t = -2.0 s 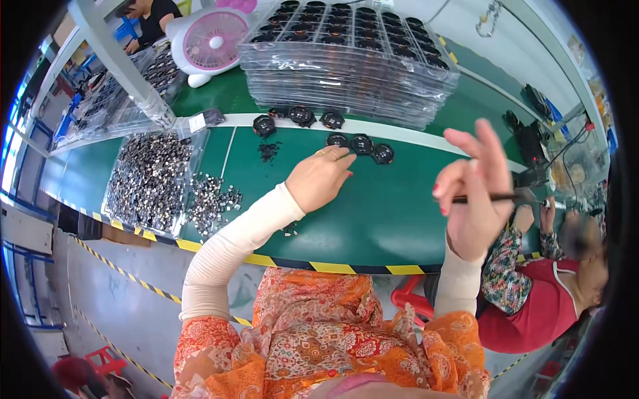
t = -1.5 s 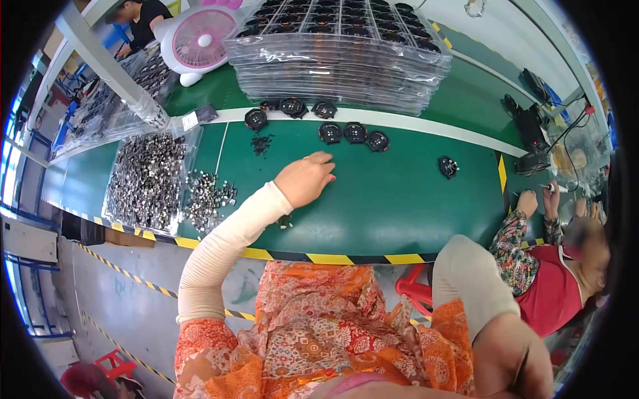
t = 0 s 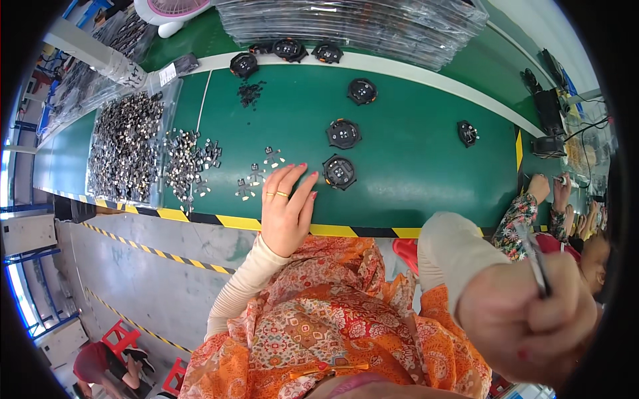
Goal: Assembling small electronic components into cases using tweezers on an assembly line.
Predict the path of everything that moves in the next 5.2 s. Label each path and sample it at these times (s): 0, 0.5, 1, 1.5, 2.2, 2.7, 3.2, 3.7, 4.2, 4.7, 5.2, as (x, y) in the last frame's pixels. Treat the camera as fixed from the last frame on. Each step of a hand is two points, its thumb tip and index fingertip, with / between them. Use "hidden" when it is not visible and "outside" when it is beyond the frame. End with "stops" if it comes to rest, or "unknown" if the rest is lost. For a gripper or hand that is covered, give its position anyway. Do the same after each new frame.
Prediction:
metal tweezers: (535, 261) (481, 216) (444, 190) (300, 188) (399, 187) (390, 186) (377, 193) (377, 191) (363, 164) (347, 136) (330, 110)
round black watch case: (339, 172) (339, 172) (339, 172) (339, 172) (332, 196) (328, 199) (327, 199) (326, 199) (328, 199) (444, 142) (444, 120)
round black watch case: (342, 134) (342, 134) (342, 134) (342, 134) (342, 134) (342, 134) (342, 134) (342, 134) (342, 134) (342, 134) (337, 169)
round black watch case: (361, 92) (361, 92) (361, 92) (361, 92) (361, 92) (361, 92) (361, 92) (361, 92) (361, 92) (361, 92) (333, 99)
small flex circuit component: hidden hidden (275, 181) (276, 179) (358, 167) (348, 175) (329, 195) (328, 195) (329, 194) (448, 140) (448, 119)
left hand: (308, 196)/(313, 175) (304, 197)/(311, 179) (286, 208)/(290, 194) (280, 201)/(282, 188) (320, 222)/(333, 201) (314, 223)/(330, 204) (320, 223)/(323, 214) (322, 224)/(324, 214) (313, 225)/(324, 211) (313, 226)/(326, 210) (336, 207)/(339, 173)

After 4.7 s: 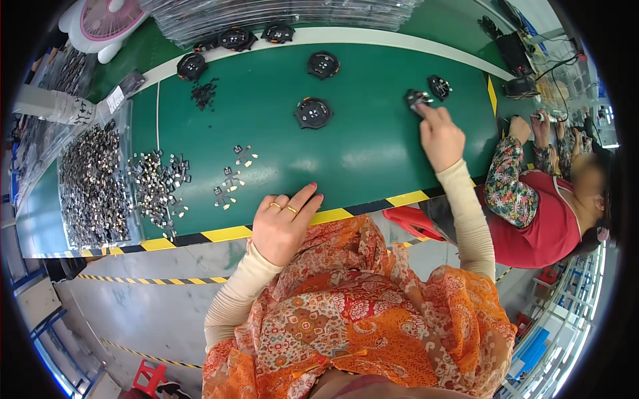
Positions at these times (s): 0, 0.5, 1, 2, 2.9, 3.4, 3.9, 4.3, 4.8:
metal tweezers: (318, 115) (295, 92) (275, 166) (363, 154) (381, 146) (327, 210) (327, 209) (321, 205) (315, 199)
round black watch case: (417, 101) (414, 79) stops
round black watch case: (313, 113) (316, 151) (312, 158) (311, 184) (311, 186) (311, 185) (310, 185) (308, 184) (305, 179)
round black watch case: (323, 65) (295, 79) (286, 94) stops
small flex circuit component: (421, 98) (418, 78) stops
small flex circuit component: (244, 156) (244, 156) (255, 160) (313, 176) (313, 180) (313, 178) (312, 178) (309, 176) (304, 168)
left hand: (305, 216)/(314, 196) (322, 190)/(318, 155) (266, 188)/(259, 169) (304, 217)/(309, 197) (297, 218)/(310, 199) (297, 217)/(308, 197) (297, 216)/(307, 197) (297, 218)/(308, 199) (297, 204)/(306, 197)
right hand: (424, 120)/(417, 105) (313, 90)/(295, 76) (312, 191)/(293, 184) (362, 150)/(371, 142) (353, 151)/(348, 136) (338, 201)/(314, 188) (333, 201)/(314, 188) (329, 197)/(310, 186) (321, 196)/(309, 185)

